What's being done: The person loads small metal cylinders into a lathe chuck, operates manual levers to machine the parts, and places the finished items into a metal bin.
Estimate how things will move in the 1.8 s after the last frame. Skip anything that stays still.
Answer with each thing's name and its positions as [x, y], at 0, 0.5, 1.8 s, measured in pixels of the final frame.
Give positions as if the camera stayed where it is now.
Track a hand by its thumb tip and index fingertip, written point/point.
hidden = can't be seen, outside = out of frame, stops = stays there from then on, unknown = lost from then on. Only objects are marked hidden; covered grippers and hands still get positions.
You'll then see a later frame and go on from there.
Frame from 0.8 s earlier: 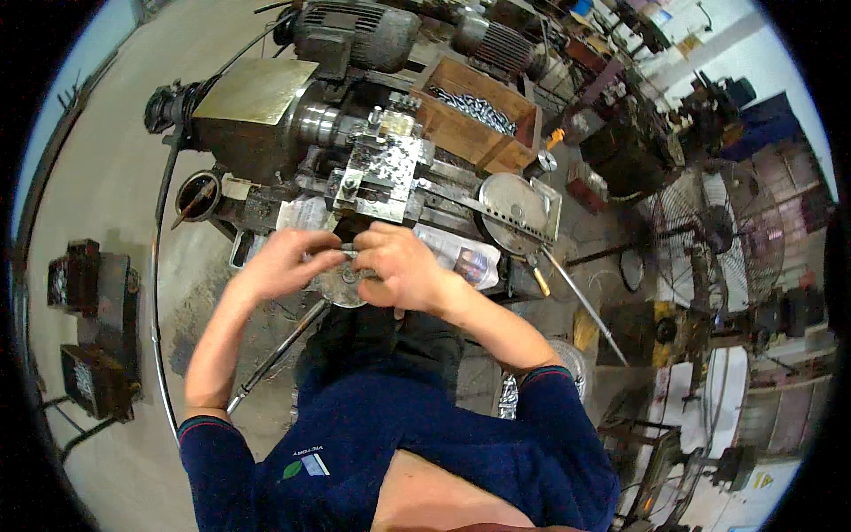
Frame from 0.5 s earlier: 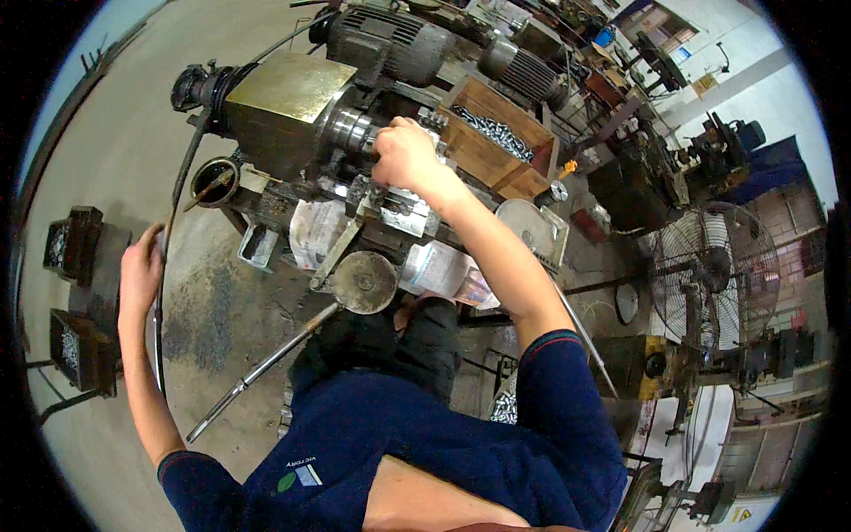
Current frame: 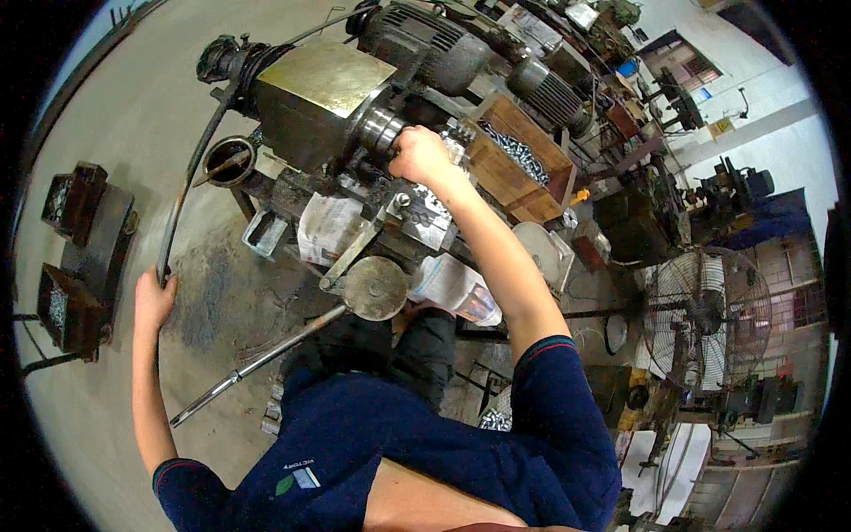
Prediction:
long curved chuck lever: [179, 206] [132, 192] [153, 189]
thick steel cross-slide lever: [259, 362] [259, 362] [297, 337]
lathe tool carriage: [424, 209] [424, 209] [429, 188]
left hand: [169, 278]/[161, 274] [107, 235]/[105, 230] [290, 353]/[285, 326]
right hand: [396, 165]/[404, 155] [406, 164]/[408, 153] [530, 402]/[539, 402]

